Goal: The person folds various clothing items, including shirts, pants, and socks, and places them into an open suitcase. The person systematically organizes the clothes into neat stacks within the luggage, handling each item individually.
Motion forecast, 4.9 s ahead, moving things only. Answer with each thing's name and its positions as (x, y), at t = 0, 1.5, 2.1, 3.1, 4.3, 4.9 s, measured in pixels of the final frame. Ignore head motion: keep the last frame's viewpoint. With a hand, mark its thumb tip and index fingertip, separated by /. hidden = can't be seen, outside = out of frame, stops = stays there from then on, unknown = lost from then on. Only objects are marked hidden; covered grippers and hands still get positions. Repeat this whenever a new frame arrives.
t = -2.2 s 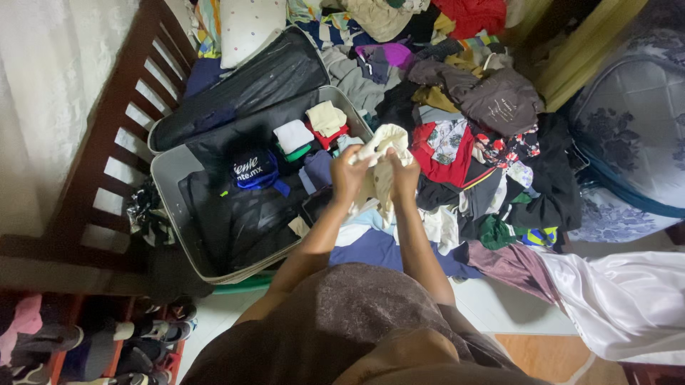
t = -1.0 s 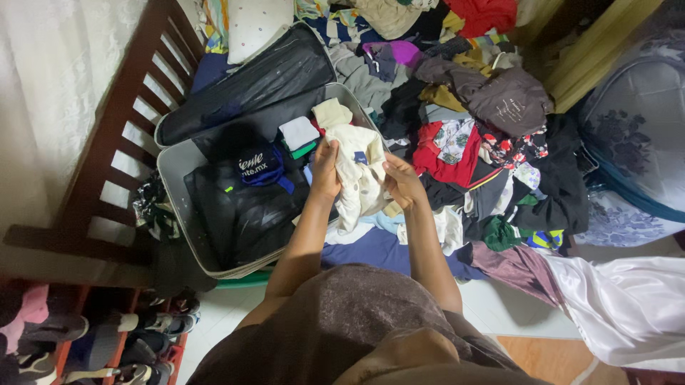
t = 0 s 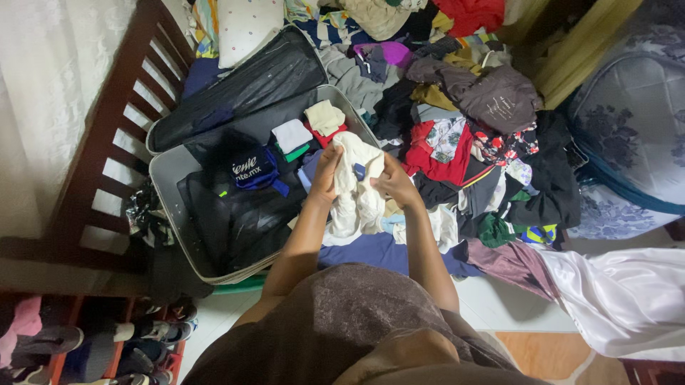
cream shirt: (355, 180) (385, 172) (384, 157) (379, 175) (396, 154) (397, 148)
left hand: (341, 148)/(348, 141) (381, 167)/(368, 151) (378, 172)/(378, 153) (376, 153)/(367, 152) (376, 177)/(367, 152) (375, 168)/(360, 145)
right hand: (368, 182)/(369, 153) (386, 158)/(395, 151) (372, 161)/(380, 152) (400, 176)/(386, 158) (413, 156)/(408, 149) (400, 159)/(398, 150)

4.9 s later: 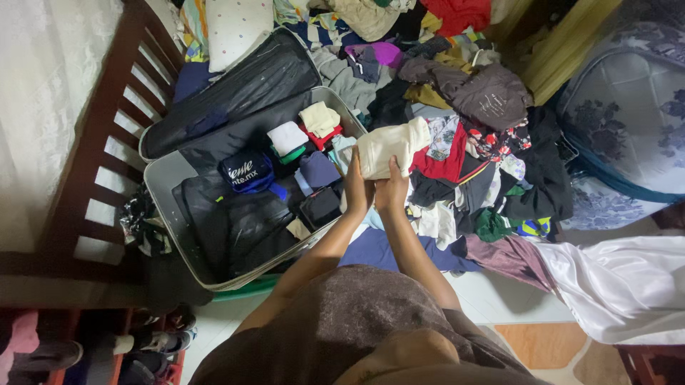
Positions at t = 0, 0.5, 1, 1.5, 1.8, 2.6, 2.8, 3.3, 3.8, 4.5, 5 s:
cream shirt: (390, 149) (376, 154) (375, 168) (393, 172) (376, 171) (379, 155) (377, 156) (378, 164) (386, 167) (376, 178) (340, 193)
left hand: (369, 169)/(353, 147) (354, 170)/(344, 148) (372, 177)/(369, 153) (384, 181)/(388, 162) (378, 170)/(373, 154) (379, 163)/(347, 146) (376, 161)/(342, 151) (364, 162)/(366, 156) (377, 168)/(380, 162) (356, 178)/(358, 173) (321, 191)/(326, 184)
right hand: (393, 159)/(391, 150) (392, 161)/(426, 141) (385, 163)/(395, 145) (413, 161)/(423, 142) (387, 156)/(409, 143) (408, 165)/(400, 160) (402, 168)/(394, 160) (403, 165)/(389, 158) (403, 173)/(403, 166) (389, 173)/(389, 165) (348, 192)/(353, 185)

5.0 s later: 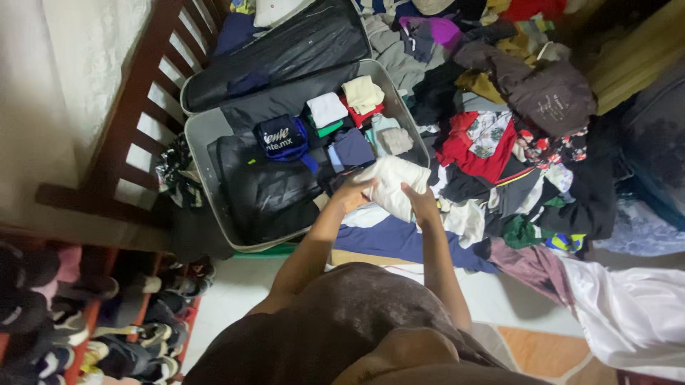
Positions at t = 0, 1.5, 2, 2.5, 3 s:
cream shirt: (393, 184) (362, 144) (360, 141) stops
left hand: (374, 179)/(377, 172) (361, 134)/(353, 137) (365, 137)/(350, 123) (367, 151)/(359, 130) (363, 157)/(356, 142)
right hand: (403, 185)/(406, 178) (394, 221)/(389, 222) (389, 225)/(385, 223) (387, 222)/(378, 223) (375, 224)/(373, 210)

